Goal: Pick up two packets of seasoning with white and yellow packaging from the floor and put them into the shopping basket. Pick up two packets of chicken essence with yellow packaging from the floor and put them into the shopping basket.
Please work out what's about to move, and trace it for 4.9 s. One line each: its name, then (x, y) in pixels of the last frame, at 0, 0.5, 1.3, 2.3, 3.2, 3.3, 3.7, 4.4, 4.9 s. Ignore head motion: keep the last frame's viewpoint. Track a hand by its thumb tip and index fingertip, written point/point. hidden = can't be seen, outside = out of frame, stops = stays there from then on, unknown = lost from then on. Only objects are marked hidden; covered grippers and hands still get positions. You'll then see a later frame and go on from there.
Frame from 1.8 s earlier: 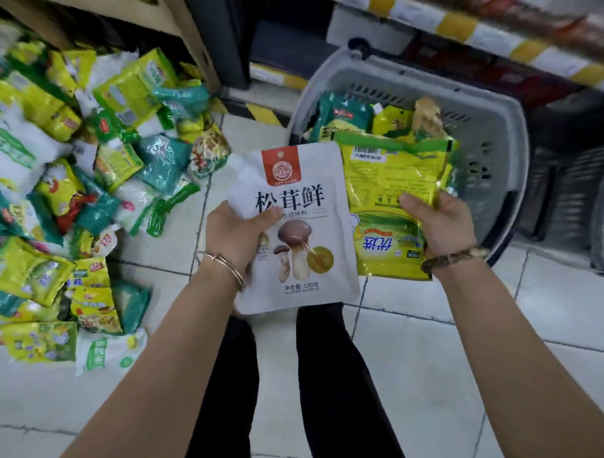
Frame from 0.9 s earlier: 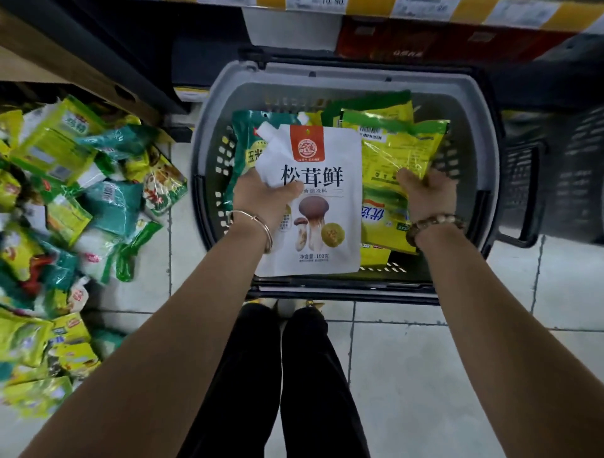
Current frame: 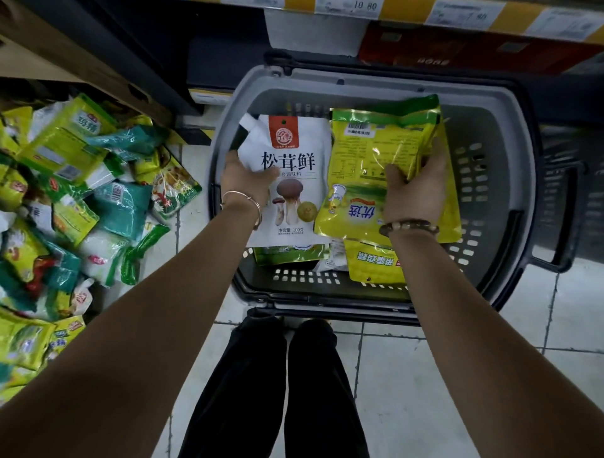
white mushroom seasoning pouch: (288, 182) (266, 163) (252, 193) stops
yellow seasoning packet with green edge: (370, 178) (329, 167) (296, 170) (292, 164) stops
yellow spouted chicken essence pouch: (78, 366) (78, 366) (78, 366) (78, 366) (78, 366) (78, 366) (78, 364) (105, 357) (72, 391)
left hand: (277, 167)/(251, 154) (310, 179)/(293, 149) (324, 182)/(319, 148) (197, 260)/(172, 228) outside outside (84, 375)/(76, 371) (88, 365)/(83, 368) (55, 402)/(54, 404)
right hand: (393, 165)/(435, 137) (329, 178)/(344, 139) (354, 183)/(378, 146) (276, 234)/(278, 187) outside/(8, 292) (7, 325)/(17, 301) (75, 334)/(86, 321) (84, 331)/(100, 328) (51, 352)/(105, 339)

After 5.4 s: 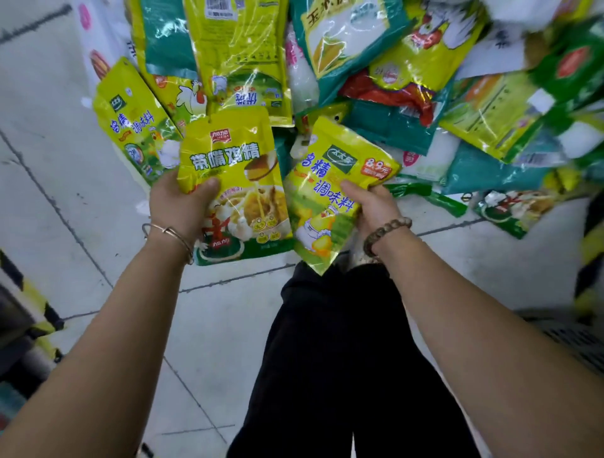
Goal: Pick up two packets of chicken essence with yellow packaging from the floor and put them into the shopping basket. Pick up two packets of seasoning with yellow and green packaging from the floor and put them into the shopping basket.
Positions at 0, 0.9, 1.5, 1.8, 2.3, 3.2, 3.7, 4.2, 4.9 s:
yellow spouted chicken essence pouch: (236, 184) (596, 384) outside outside outside outside outside outside outside
yellow chicken essence packet with blue lettering: (332, 192) outside outside outside outside outside outside outside outside
left hand: (224, 172)/(205, 168) outside outside outside outside outside outside outside outside
right hand: (336, 186)/(337, 178) outside outside outside outside outside outside outside outside

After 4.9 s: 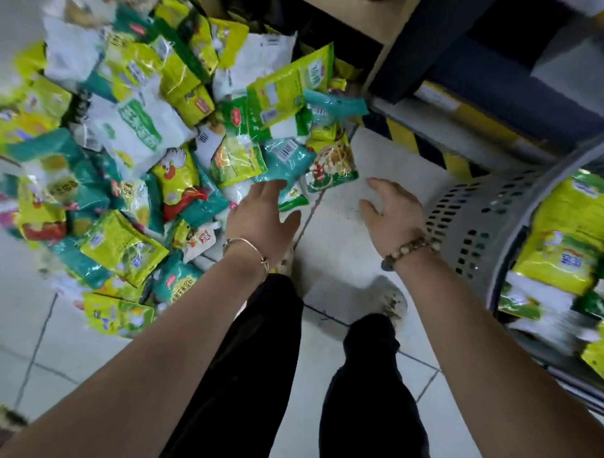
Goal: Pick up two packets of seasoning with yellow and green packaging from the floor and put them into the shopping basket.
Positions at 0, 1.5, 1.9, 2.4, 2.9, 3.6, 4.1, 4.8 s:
yellow-green spouted chicken essence pouch: (291, 87) (280, 117) (277, 127) (270, 152) (337, 187) (552, 279) (535, 279) (513, 248)
teal sweet potato starch packet: (332, 107) (338, 106) (349, 102) (359, 153) (451, 207) outside (601, 320) (583, 303)
left hand: (295, 209)/(283, 179) (272, 128)/(269, 127) (266, 138)/(266, 137) (257, 164)/(262, 160) (321, 199)/(325, 197) (539, 287)/(522, 286) (535, 326)/(568, 267) (509, 288)/(555, 248)
right hand: (362, 197)/(366, 176) (336, 125)/(348, 112) (359, 116)/(366, 112) (384, 150)/(386, 153) (499, 195)/(471, 211) outside outside (524, 316)/(577, 273)

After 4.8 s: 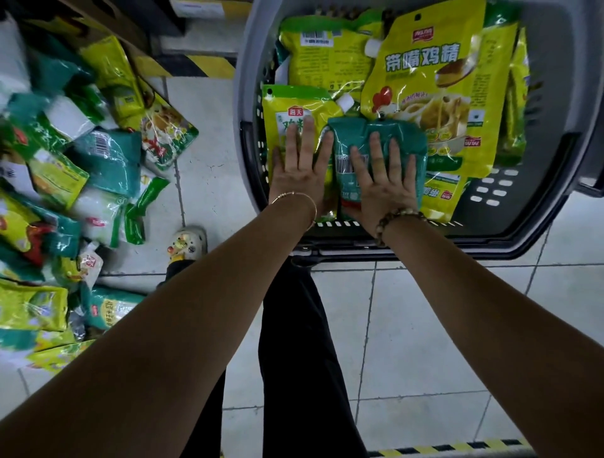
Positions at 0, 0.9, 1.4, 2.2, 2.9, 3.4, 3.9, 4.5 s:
teal sweet potato starch packet: (377, 165) (401, 180) stops
yellow seasoning pouch with orange and blue label: (57, 178) (57, 178) (57, 178) (48, 178) (59, 210) (46, 210) (37, 208) outside
green and white corn starch packet: (52, 123) (52, 123) (52, 123) (52, 123) (52, 123) (89, 119) (122, 126) (124, 179)
left hand: (315, 182)/(322, 124) (33, 208)/(13, 176) (19, 249)/(15, 234) (74, 223)/(64, 221) (61, 212)/(78, 206) (41, 205)/(55, 212) (35, 207)/(36, 208) outside
right hand: (339, 203)/(356, 138) (98, 182)/(95, 138) (40, 209)/(48, 183) (46, 169)/(78, 148) (72, 211)/(91, 218) (63, 121)/(89, 136) (87, 120)/(127, 125) (81, 167)/(124, 166)

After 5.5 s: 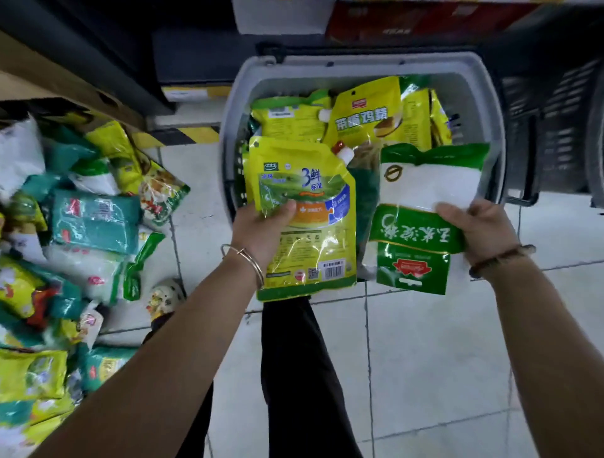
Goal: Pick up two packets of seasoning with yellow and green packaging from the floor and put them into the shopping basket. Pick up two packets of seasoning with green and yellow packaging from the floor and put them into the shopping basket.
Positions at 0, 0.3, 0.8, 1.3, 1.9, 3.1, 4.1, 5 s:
yellow seasoning pouch with orange and blue label: (304, 217) (365, 191) (377, 187) (381, 194) (387, 193) (376, 230) stops
green and white corn starch packet: (423, 215) (447, 194) (455, 187) (452, 191) (448, 198) hidden hidden hidden
teal corn starch packet: outside outside outside outside outside outside outside (16, 348)
yellow and red rooster packet: (24, 293) (24, 293) (24, 293) (24, 293) (24, 293) (24, 293) (28, 289) (38, 291)
left hand: (294, 198)/(292, 203) (357, 175)/(355, 180) (373, 190)/(344, 138) (389, 203)/(400, 144) (383, 192)/(396, 135) outside outside/(25, 338) (14, 343)/(43, 352)
right hand: (431, 202)/(446, 213) (451, 189)/(456, 191) (452, 178)/(486, 155) (408, 183)/(425, 144) (409, 177)/(429, 140) outside (12, 283)/(32, 264) (24, 290)/(45, 256)

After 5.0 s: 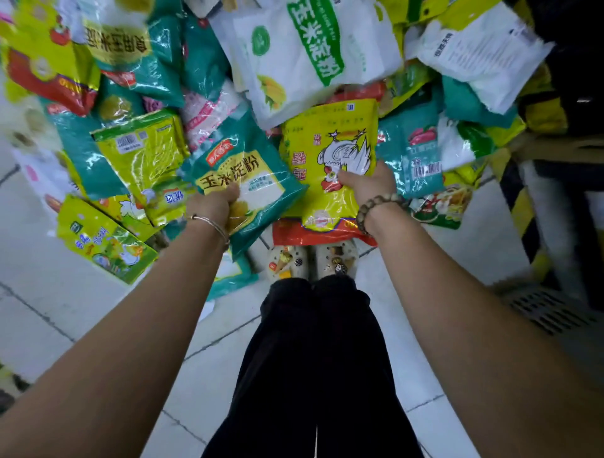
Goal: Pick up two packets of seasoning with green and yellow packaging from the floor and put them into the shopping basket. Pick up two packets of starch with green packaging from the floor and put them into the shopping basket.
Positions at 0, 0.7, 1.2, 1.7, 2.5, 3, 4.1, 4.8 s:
teal corn starch packet: (241, 184) (475, 352) outside outside outside outside outside hidden
yellow and red rooster packet: (328, 172) (553, 349) outside outside outside outside outside hidden
left hand: (243, 175)/(222, 193) (410, 330)/(441, 336) outside outside outside outside outside/(602, 293) (312, 192)/(285, 172)
right hand: (338, 167)/(375, 157) (567, 359)/(584, 337) outside outside outside outside outside (414, 186)/(433, 168)

